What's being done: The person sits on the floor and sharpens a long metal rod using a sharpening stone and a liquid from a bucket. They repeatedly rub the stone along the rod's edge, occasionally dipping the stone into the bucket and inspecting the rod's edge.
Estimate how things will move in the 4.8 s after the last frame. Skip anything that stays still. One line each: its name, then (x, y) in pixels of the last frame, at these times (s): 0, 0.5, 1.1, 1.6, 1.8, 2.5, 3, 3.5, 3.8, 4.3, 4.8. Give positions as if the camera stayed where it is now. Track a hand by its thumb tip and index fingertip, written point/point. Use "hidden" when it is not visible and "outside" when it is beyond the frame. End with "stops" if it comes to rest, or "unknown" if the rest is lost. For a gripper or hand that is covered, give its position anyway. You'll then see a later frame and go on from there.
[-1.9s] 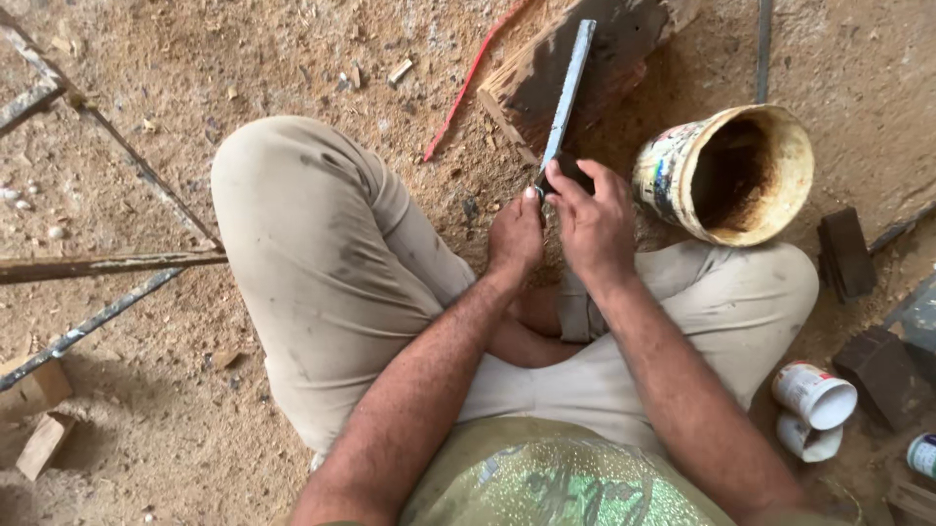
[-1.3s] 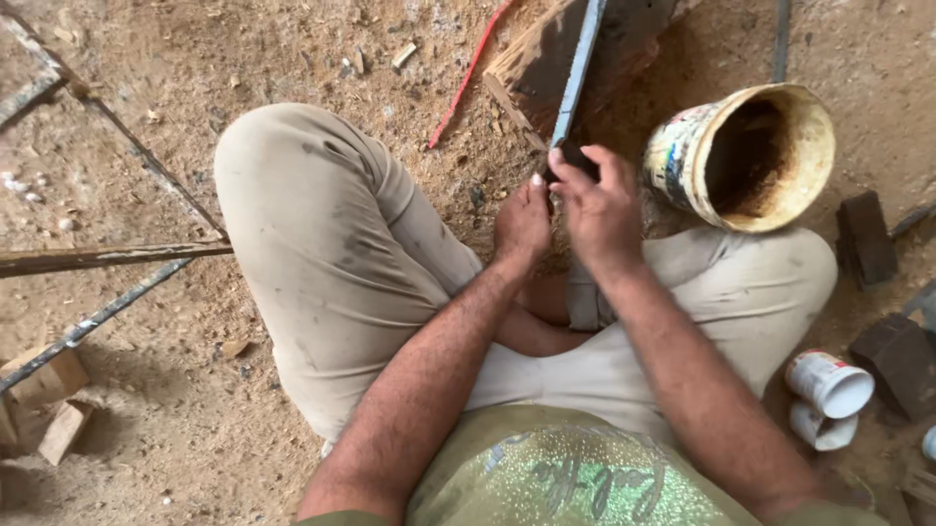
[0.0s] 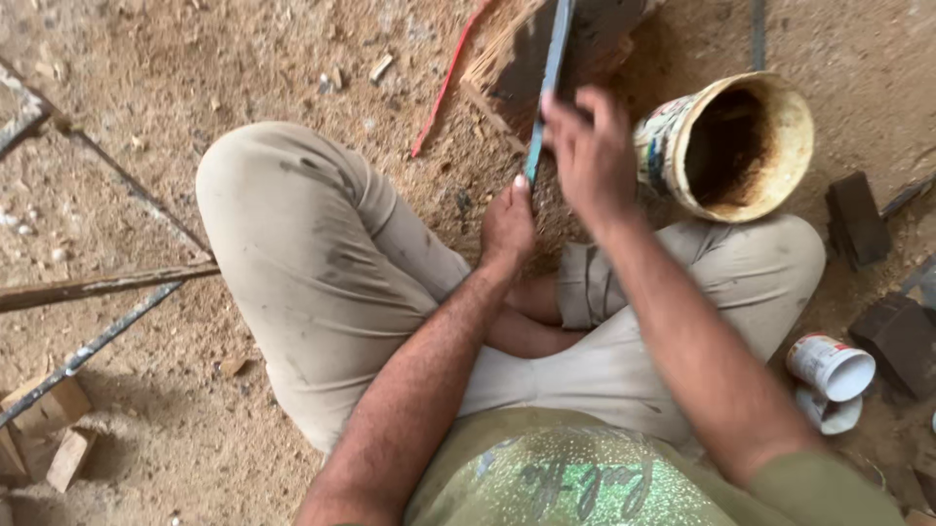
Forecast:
dark sharpening stone: (576, 111) (575, 159) (574, 158) (577, 98) (568, 138) (571, 144) (573, 148) (567, 147) (584, 22) (582, 105) (576, 166)
right hand: (555, 129)/(549, 110) (553, 168)/(552, 149) (553, 166)/(547, 147) (553, 118)/(562, 97) (553, 155)/(546, 139) (573, 73)/(577, 77) (551, 170)/(548, 148) (545, 164)/(538, 146) (553, 53)/(562, 27) (556, 121)/(555, 100) (562, 173)/(555, 152)

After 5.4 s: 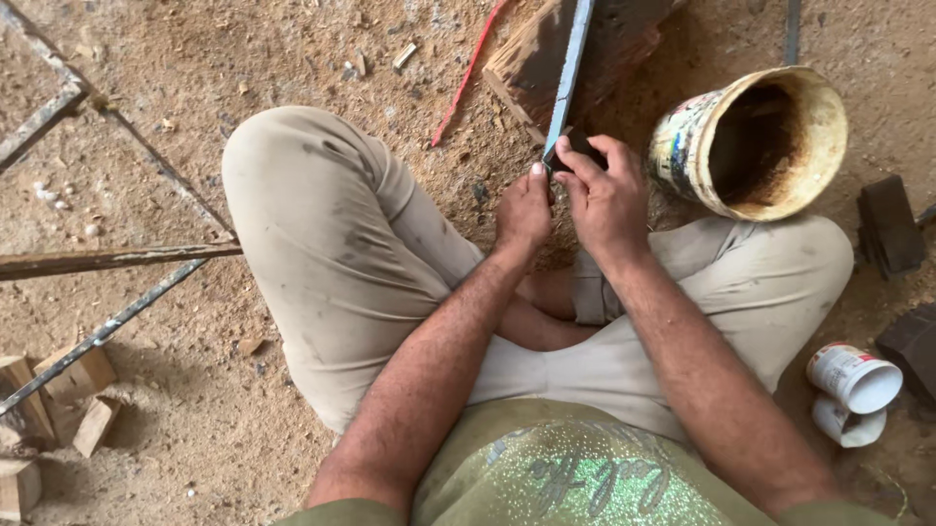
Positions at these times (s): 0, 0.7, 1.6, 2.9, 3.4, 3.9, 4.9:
long flat metal blade: (569, 73) (562, 71) (564, 84) (463, 134) (549, 106) (551, 93) (571, 73)
dark sharpening stone: (582, 149) (590, 119) outside (612, 20) (612, 20) (632, 9) (597, 122)
left hand: (535, 165)/(549, 195) (534, 169)/(548, 198) (540, 169)/(553, 195) (427, 162)/(417, 164) (479, 193)/(456, 191) (488, 195)/(479, 185) (527, 161)/(527, 167)
right hand: (558, 163)/(557, 140) (566, 134)/(560, 113) (592, 14)/outside (496, 112)/(490, 119) (606, 70)/(643, 3) (615, 42)/outside (617, 140)/(612, 78)

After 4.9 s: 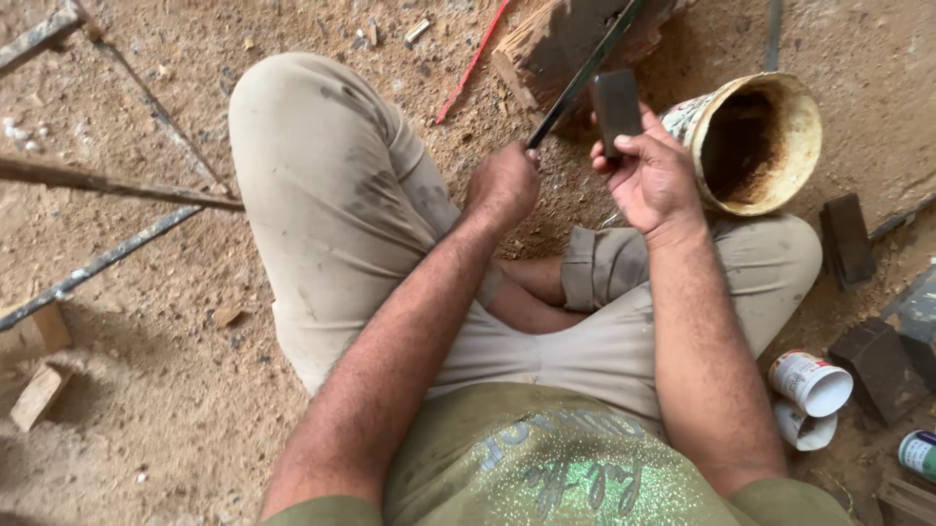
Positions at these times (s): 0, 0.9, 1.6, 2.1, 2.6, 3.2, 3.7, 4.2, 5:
long flat metal blade: (581, 76) (582, 71) (578, 75) (584, 72) (644, 48) hidden outside outside (428, 105)
dark sharpening stone: (616, 111) (601, 140) (623, 131) (612, 133) (866, 181) (876, 160) hidden hidden (838, 100)
stained plastic bucket: (743, 145) (743, 145) (743, 145) (743, 145) (743, 145) (763, 138) (844, 198) (917, 167) (917, 167)
left hand: (531, 156)/(527, 165) (535, 144)/(531, 147) (535, 140)/(538, 152) (538, 145)/(537, 154) (565, 153)/(570, 160) outside outside/(13, 376) outside outside/(786, 430)
right hand: (623, 138)/(619, 84) (629, 123)/(605, 109) (642, 127)/(639, 88) (635, 112)/(616, 88) (800, 162)/(837, 151) (821, 159)/(850, 150) (854, 252)/(863, 258) outside (769, 77)/(797, 57)

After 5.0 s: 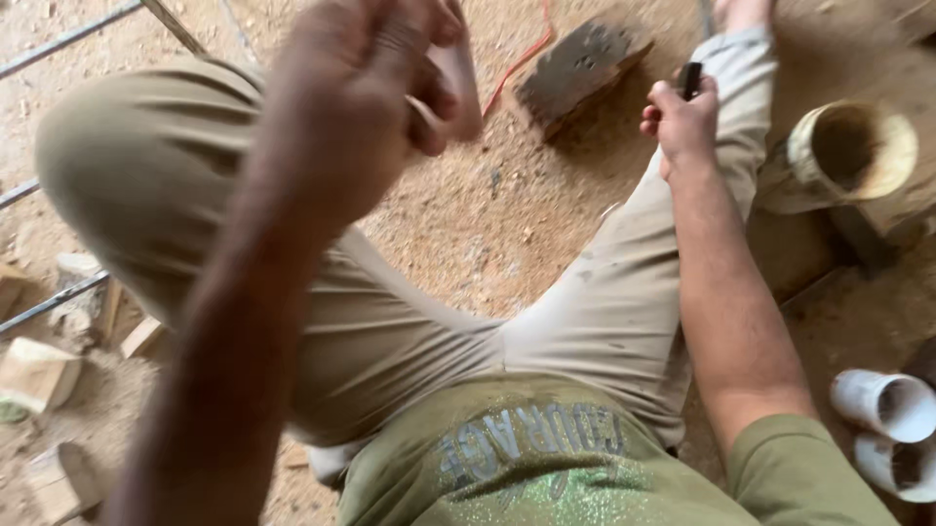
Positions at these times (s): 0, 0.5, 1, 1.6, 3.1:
long flat metal blade: (384, 76) (508, 80) (529, 111) (529, 118) (533, 129)
dark sharpening stone: (689, 82) (637, 104) (601, 120) (548, 142) (565, 70)
dark-stained wooden block: (581, 73) (581, 73) (571, 102) (513, 72) (513, 72)
left hand: outside/(435, 25) (488, 138)/(495, 152) (504, 168)/(507, 184) (507, 171)/(512, 185) (511, 173)/(511, 192)
right hand: (652, 87)/(673, 75) (615, 109)/(631, 99) (622, 77)/(650, 60) (541, 154)/(553, 114) (547, 91)/(546, 70)

